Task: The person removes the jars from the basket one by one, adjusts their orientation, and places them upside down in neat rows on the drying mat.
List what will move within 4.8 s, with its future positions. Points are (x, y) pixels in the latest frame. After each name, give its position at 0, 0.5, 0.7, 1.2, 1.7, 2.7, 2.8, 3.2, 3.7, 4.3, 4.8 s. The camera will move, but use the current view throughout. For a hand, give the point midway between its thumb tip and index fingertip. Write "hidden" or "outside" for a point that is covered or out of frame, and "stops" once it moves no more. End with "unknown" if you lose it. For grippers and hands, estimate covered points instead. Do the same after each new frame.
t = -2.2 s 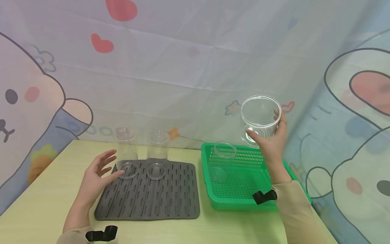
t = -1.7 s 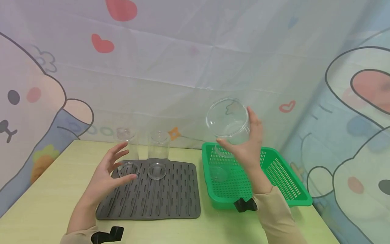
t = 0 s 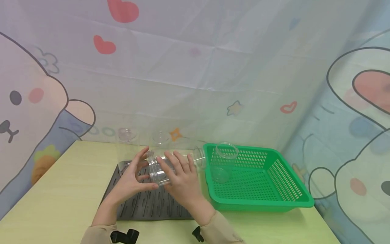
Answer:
wide clear plastic jar: (177, 166) (176, 166) (175, 166) (168, 159) (167, 156) (172, 160) (172, 160) (174, 161) (180, 164) (187, 162) (185, 162)
left hand: (155, 162) (156, 163) (156, 164) (150, 161) (148, 159) (154, 162) (154, 162) (154, 161) (139, 159) (118, 162) (115, 167)
right hand: (163, 168) (161, 170) (160, 172) (167, 166) (203, 152) (180, 159) (180, 159) (181, 159) (186, 158) stops

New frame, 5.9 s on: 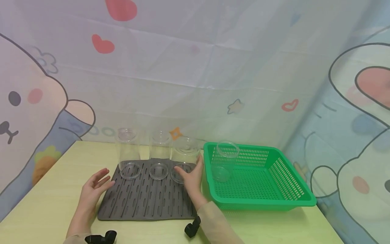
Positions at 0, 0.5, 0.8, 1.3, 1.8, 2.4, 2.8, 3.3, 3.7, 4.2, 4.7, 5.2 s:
right hand: (188, 156) (188, 156) (188, 156) (188, 157) (196, 145) (233, 140) (233, 152) (229, 159) (226, 158) (223, 154) (224, 151) (229, 145)

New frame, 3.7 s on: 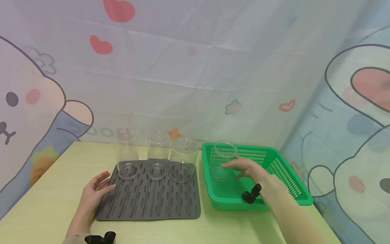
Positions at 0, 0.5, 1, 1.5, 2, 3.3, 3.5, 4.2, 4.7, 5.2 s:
clear plastic jar: (222, 162) (222, 161) (222, 160) (227, 156) (234, 145) (194, 150) (184, 156) (176, 171) (175, 171) (170, 168)
left hand: (116, 174) (116, 174) (116, 174) (115, 174) (115, 169) (150, 159) (154, 160) (159, 165) (158, 167) (152, 165)
right hand: (224, 158) (221, 154) (222, 151) (227, 145) (233, 137) (193, 146) (182, 153) (167, 168) (166, 170) (164, 169)

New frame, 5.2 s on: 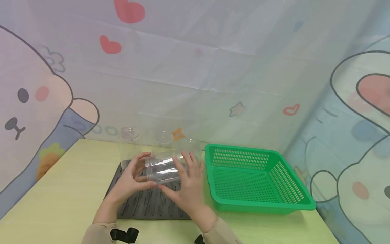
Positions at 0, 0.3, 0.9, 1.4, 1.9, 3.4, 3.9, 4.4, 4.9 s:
clear plastic jar: (174, 167) (169, 160) (170, 160) (171, 162) (171, 164) (146, 173) (134, 177) (130, 182) (128, 181)
left hand: (155, 164) (149, 161) (151, 161) (154, 162) (154, 163) (114, 165) (114, 169) stops
right hand: (167, 168) (188, 156) (188, 160) (183, 162) (183, 161) (153, 165) (141, 169) (136, 172) (135, 172)

